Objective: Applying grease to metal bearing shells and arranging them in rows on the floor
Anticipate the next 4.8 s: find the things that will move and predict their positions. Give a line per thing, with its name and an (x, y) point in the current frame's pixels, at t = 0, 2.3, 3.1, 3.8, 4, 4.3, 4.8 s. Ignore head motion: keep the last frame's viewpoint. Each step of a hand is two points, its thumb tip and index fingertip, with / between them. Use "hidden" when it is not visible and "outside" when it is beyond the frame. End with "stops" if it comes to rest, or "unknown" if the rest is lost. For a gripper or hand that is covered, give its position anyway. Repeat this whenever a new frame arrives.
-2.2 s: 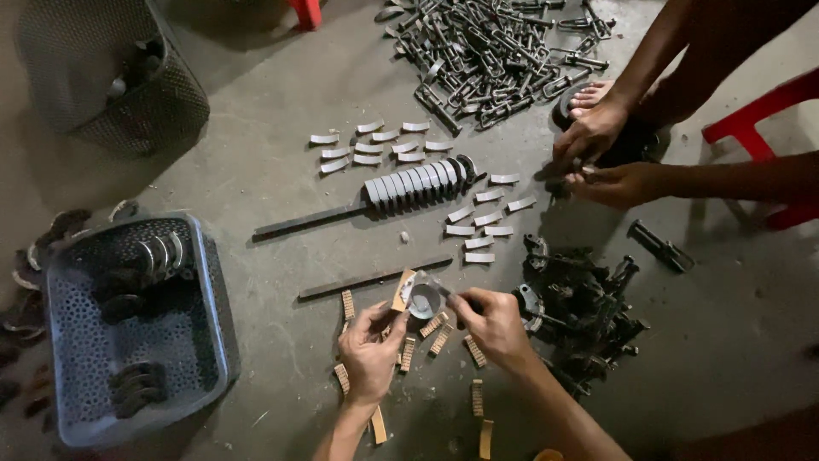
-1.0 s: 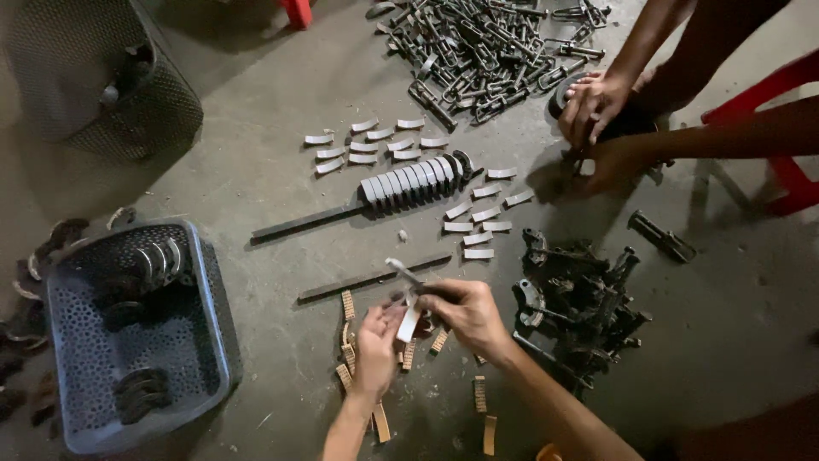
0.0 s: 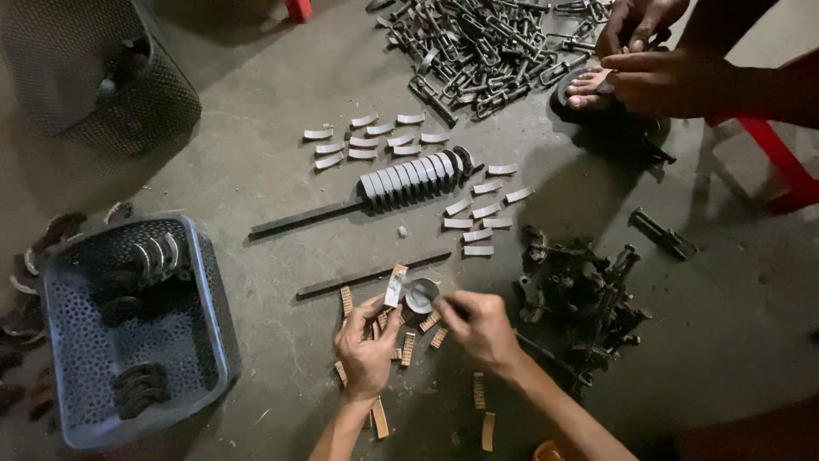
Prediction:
small metal spatula: (433, 298) (441, 305) (424, 314) (428, 304) (438, 282) (450, 268) (429, 267)
curved tan lining strip: (395, 286) (295, 152) stops
curved tan lining strip: (379, 419) (396, 404) (400, 300) (407, 302) (407, 304) (411, 318) (422, 310)
left hand: (396, 313)/(383, 303) (385, 409)/(373, 395) (400, 330)/(383, 318) (407, 332)/(392, 329) (406, 332)/(390, 326) (395, 325)/(396, 302) (417, 339)/(401, 308)
right hand: (440, 308)/(435, 304) (454, 320)/(447, 311) (438, 324)/(429, 332) (440, 317)/(435, 314) (454, 301)/(446, 298) (462, 294)/(455, 283) (438, 294)/(432, 280)

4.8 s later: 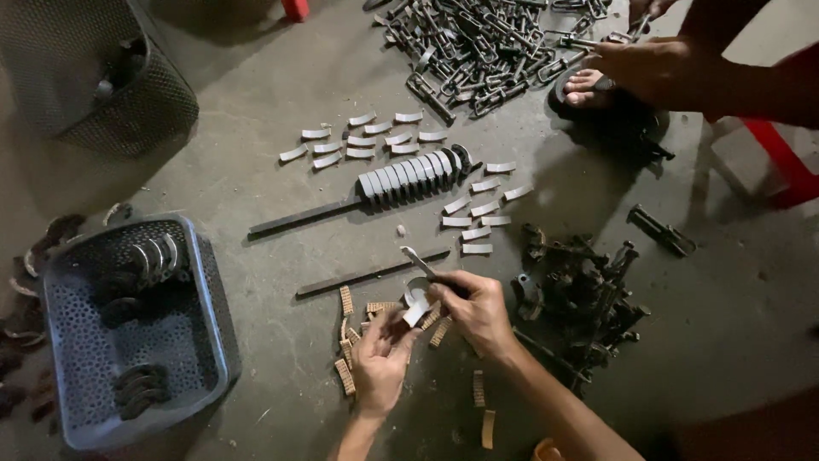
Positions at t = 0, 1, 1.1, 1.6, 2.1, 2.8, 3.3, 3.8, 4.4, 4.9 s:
small metal spatula: (424, 266) (424, 308) (426, 299) (479, 320) (479, 315) (477, 286) (467, 309) (433, 309) (427, 305) (420, 298)
curved tan lining strip: (417, 309) (401, 298) (403, 301) (391, 225) (473, 113) (471, 131) stops
curved tan lining strip: (488, 429) (488, 429) (488, 429) (488, 429) (488, 429) (488, 429) (468, 425) (381, 323) (393, 307) (395, 311)
left hand: (412, 338)/(397, 307) (400, 325)/(387, 313) (400, 329)/(389, 313) (385, 251)/(375, 235) (467, 121)/(468, 110) (440, 382)/(449, 376) (455, 421)/(459, 413) (378, 342)/(368, 319) (396, 331)/(383, 321) (399, 336)/(385, 333)
right hand: (433, 293)/(426, 279) (436, 324)/(430, 316) (438, 312)/(434, 306) (489, 337)/(483, 331) (594, 54)/(559, 53) (489, 302)/(483, 294) (479, 327)/(475, 316) (445, 323)/(436, 329) (438, 317)/(434, 318) (431, 314)/(428, 309)

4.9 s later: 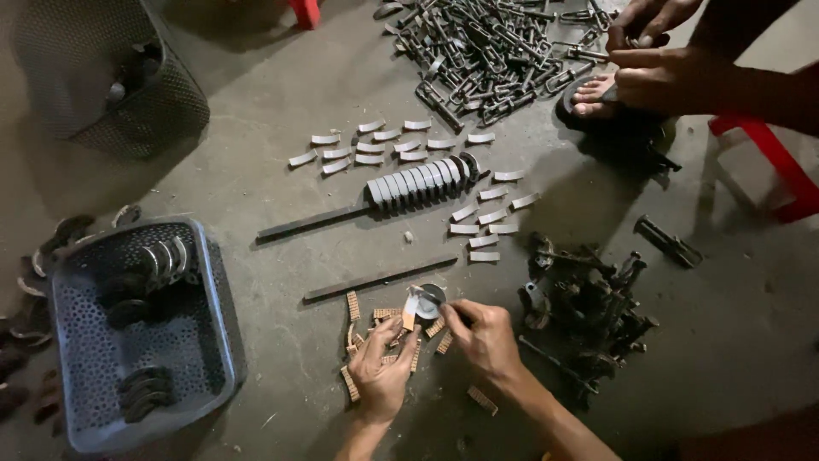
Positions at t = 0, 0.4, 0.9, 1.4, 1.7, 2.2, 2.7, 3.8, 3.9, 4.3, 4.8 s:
small metal spatula: (433, 298) (451, 280) (435, 278) (418, 312) (442, 290) (439, 298) (469, 340) (455, 301) (447, 302) (451, 303) (441, 309)
curved tan lining strip: (409, 310) (409, 333) (425, 319) (409, 303) (401, 301) (413, 312) (309, 228) (300, 178) stops
left hand: (412, 335)/(399, 332) (397, 329)/(400, 311) (425, 344)/(410, 317) (406, 329)/(393, 317) (402, 329)/(388, 315) (411, 335)/(400, 320) (306, 246)/(296, 239) (400, 353)/(392, 332) (419, 337)/(396, 300) (430, 319)/(434, 276) (433, 326)/(415, 275)
right hand: (444, 314)/(441, 309) (458, 305)/(450, 296) (442, 303)/(436, 290) (432, 325)/(429, 333) (455, 307)/(453, 308) (455, 309)/(451, 307) (484, 358)/(482, 358) (472, 321)/(467, 305) (466, 314)/(462, 305) (464, 309)/(468, 310) (453, 315)/(454, 317)

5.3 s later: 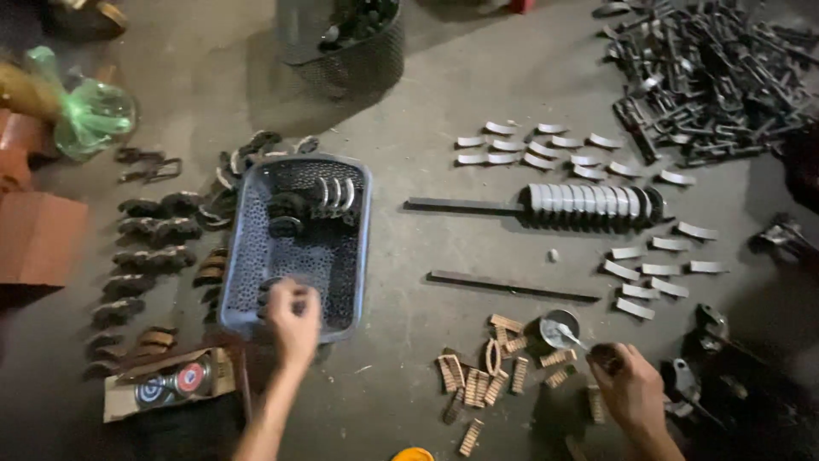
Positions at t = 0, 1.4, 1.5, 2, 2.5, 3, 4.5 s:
small metal spatula: (578, 342) (624, 351) (612, 364) (614, 369) (605, 380) (612, 362) (594, 354)
curved metal bearing shell: hidden (575, 332) (588, 338) (588, 340) (602, 348) (601, 373) (535, 193)
left hand: (317, 293)/(310, 292) (559, 375)/(563, 355) (571, 385)/(578, 364) (571, 385)/(571, 368) (575, 396)/(587, 373) (565, 407)/(577, 384) (462, 277)/(462, 267)
right hand: (593, 364)/(598, 354) (645, 380)/(629, 378) (634, 390)/(621, 393) (634, 395)/(628, 393) (628, 399)/(621, 394) (630, 384)/(621, 383) (610, 382)/(608, 375)

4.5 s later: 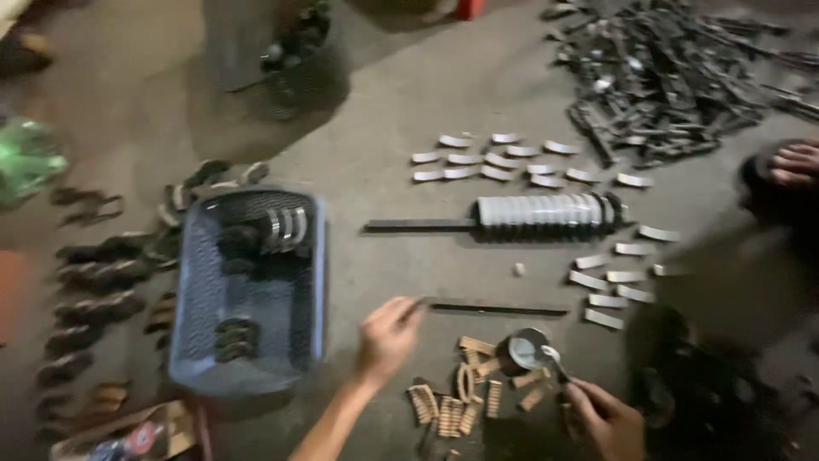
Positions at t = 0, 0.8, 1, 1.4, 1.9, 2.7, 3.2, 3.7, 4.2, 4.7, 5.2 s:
small metal spatula: (558, 368) (548, 368) (547, 352) (572, 386) (564, 387) (563, 401) (565, 381) (620, 381) (562, 402) (554, 359) (552, 367)
curved metal bearing shell: hidden (233, 269) (273, 299) (505, 358) (538, 388) (539, 384) (549, 406) (496, 327) (468, 202) stops
left hand: (414, 309)/(413, 298) (233, 270)/(233, 283) (261, 308)/(266, 306) (502, 408)/(500, 379) (534, 433)/(538, 410) (530, 435)/(536, 407) (525, 447)/(540, 425) (485, 361)/(491, 341) (468, 228)/(466, 223) (237, 296)/(228, 301) (230, 244)/(220, 244)
right hand: (574, 395)/(573, 387) (558, 390)/(563, 369) (552, 375)/(559, 354) (584, 403)/(573, 408) (579, 409)/(577, 412) (584, 422)/(582, 423) (583, 402)/(581, 409) (629, 406)/(612, 406) (574, 427)/(566, 421) (567, 383)/(563, 379) (562, 397)/(560, 387)

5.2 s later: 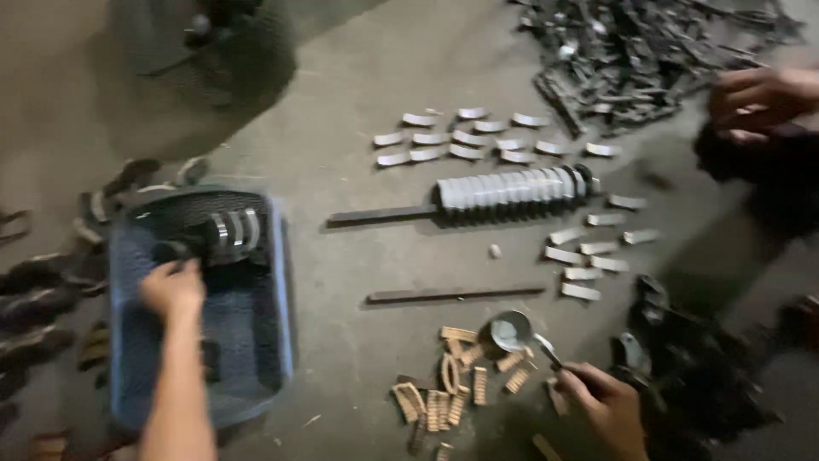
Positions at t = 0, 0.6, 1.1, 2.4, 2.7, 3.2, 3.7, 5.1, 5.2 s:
small metal spatula: (550, 355) (585, 342) (579, 385) (593, 373) (591, 371) (599, 338) (562, 368) (584, 352) (594, 359)
curved metal bearing shell: (177, 257) (457, 369) (676, 438) (659, 453) (654, 453) (593, 399) (457, 192) (471, 218) (471, 218)
curved metal bearing shell: hidden hidden hidden hidden hidden hidden hidden (384, 337) (458, 343)
left hand: (191, 265)/(179, 266) (424, 360)/(429, 342) (580, 423)/(578, 394) (555, 430)/(564, 401) (551, 435)/(564, 414) (526, 400)/(528, 374) (442, 213)/(431, 203) (384, 364)/(388, 348) (458, 384)/(462, 362)
right hand: (563, 384)/(560, 374) (601, 367)/(594, 357) (602, 405)/(596, 409) (616, 393)/(607, 398) (611, 387)/(607, 392) (605, 371)/(602, 349) (581, 403)/(578, 389) (590, 375)/(593, 353) (604, 386)/(601, 364)

